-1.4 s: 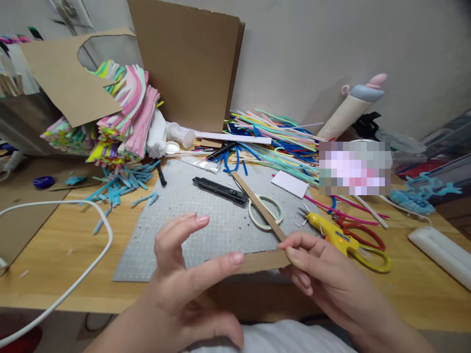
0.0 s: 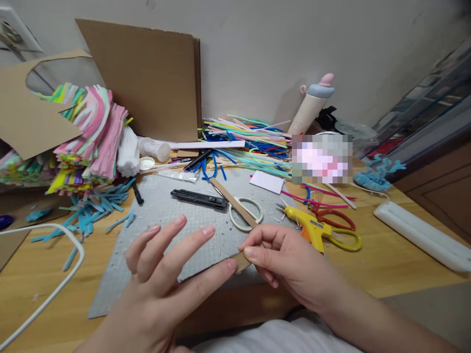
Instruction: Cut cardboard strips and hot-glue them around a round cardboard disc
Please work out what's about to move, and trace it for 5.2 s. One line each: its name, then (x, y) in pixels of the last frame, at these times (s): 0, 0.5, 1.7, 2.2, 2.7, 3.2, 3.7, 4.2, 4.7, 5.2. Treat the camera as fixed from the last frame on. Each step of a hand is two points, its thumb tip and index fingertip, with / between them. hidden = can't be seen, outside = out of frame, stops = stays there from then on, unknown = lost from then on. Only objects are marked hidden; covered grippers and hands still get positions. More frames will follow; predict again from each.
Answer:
round cardboard disc with a strip around its rim: (217, 272) (219, 276) (222, 275) (219, 276) (221, 277) (223, 279) (224, 280) (224, 274) (223, 268) (225, 266)
left hand: outside/(235, 269) (208, 320)/(189, 253) (219, 275)/(212, 276) (216, 275)/(208, 276) (219, 279)/(211, 280) (220, 283)/(214, 282) (219, 302)/(203, 262) (194, 288)/(214, 276) (194, 307)/(209, 273) (189, 305)/(205, 276)
right hand: (240, 249)/(245, 254) (241, 251)/(246, 255) (253, 247)/(257, 247) (245, 250)/(245, 252) (246, 283)/(238, 241) (247, 280)/(229, 242) (249, 276)/(232, 246) (239, 274)/(228, 243) (238, 294)/(234, 228) (237, 265)/(241, 226)

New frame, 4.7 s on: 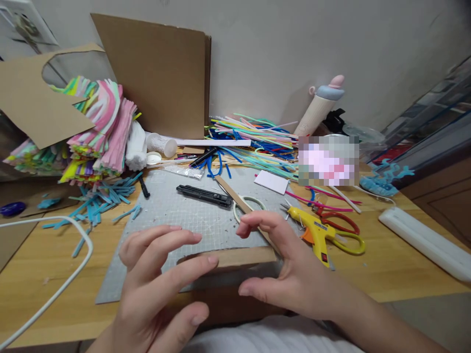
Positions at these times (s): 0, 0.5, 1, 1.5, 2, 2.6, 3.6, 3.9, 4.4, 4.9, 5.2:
round cardboard disc with a strip around its rim: (230, 261) (231, 259) (231, 257) (238, 250) (245, 270) (247, 273) (241, 266) (240, 267) stops
left hand: (202, 296)/(216, 264) (196, 294)/(212, 267) (214, 260)/(220, 232) (234, 252)/(236, 235) (237, 297)/(226, 258) (231, 275)/(237, 269) (238, 265)/(238, 265) (237, 267)/(237, 267) (236, 266)/(238, 266) (239, 287)/(223, 250) (246, 269)/(241, 243)
right hand: (243, 287)/(241, 223) (242, 259)/(248, 222) (248, 259)/(224, 241) (227, 265)/(233, 265) (239, 281)/(238, 268) (270, 263)/(267, 232) (260, 242)/(270, 249) (260, 243)/(271, 252) (260, 246)/(272, 255) (259, 242)/(272, 249) (257, 242)/(272, 251)

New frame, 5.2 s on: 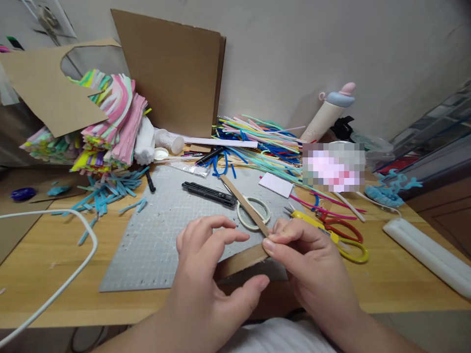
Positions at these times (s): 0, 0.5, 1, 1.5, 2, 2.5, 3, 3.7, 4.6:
round cardboard disc with a strip around its rim: (243, 262) (246, 261) (244, 260) (244, 261) (244, 262) (243, 263) (245, 260) (261, 259) (272, 260)
left hand: (252, 266)/(248, 240) (253, 252)/(258, 249) (237, 257)/(239, 254) (226, 267)/(225, 261) (214, 269)/(216, 265) (212, 270)/(209, 272) (207, 271)/(209, 269) (244, 266)/(254, 263) (262, 253)/(270, 254)

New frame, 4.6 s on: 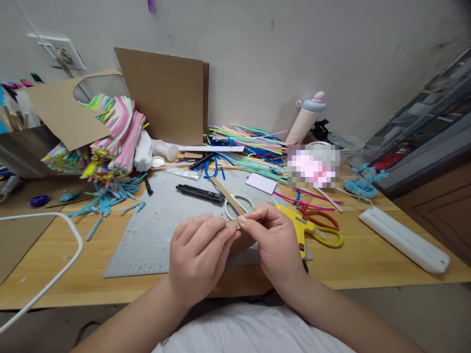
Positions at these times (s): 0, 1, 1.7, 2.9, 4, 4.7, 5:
left hand: (232, 231)/(237, 231) (208, 238)/(210, 244) (217, 234)/(219, 232) (202, 248)/(204, 255) (209, 240)/(213, 243) (202, 247)/(192, 258) (213, 239)/(201, 256)
right hand: (239, 218)/(247, 224) (245, 217)/(253, 223) (246, 216)/(254, 222) (252, 218)/(261, 225) stops

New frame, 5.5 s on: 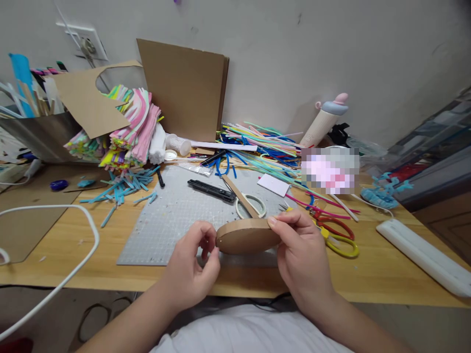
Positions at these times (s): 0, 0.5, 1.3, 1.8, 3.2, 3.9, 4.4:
left hand: (216, 248)/(216, 245) (213, 237)/(216, 243) (235, 255)/(234, 256) (212, 250)/(225, 246) (208, 222)/(210, 229) (240, 251)/(239, 262) (235, 249)/(248, 242)
right hand: (270, 218)/(279, 223) (272, 217)/(280, 222) (278, 226)/(274, 225) (282, 244)/(266, 217) (275, 248)/(273, 234) (265, 251)/(270, 236) (261, 255)/(263, 232)

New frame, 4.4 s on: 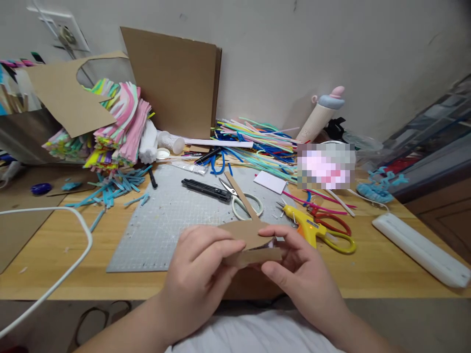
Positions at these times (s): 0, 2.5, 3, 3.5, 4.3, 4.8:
round cardboard disc with a strip around its rim: (244, 244) hidden (218, 249) (220, 244) (212, 225) (212, 225)
yellow hot glue gun: (305, 226) (316, 223) (366, 268) (423, 321) (309, 239) (432, 245)
right hand: (259, 260)/(260, 234) (314, 223)/(302, 232) unknown

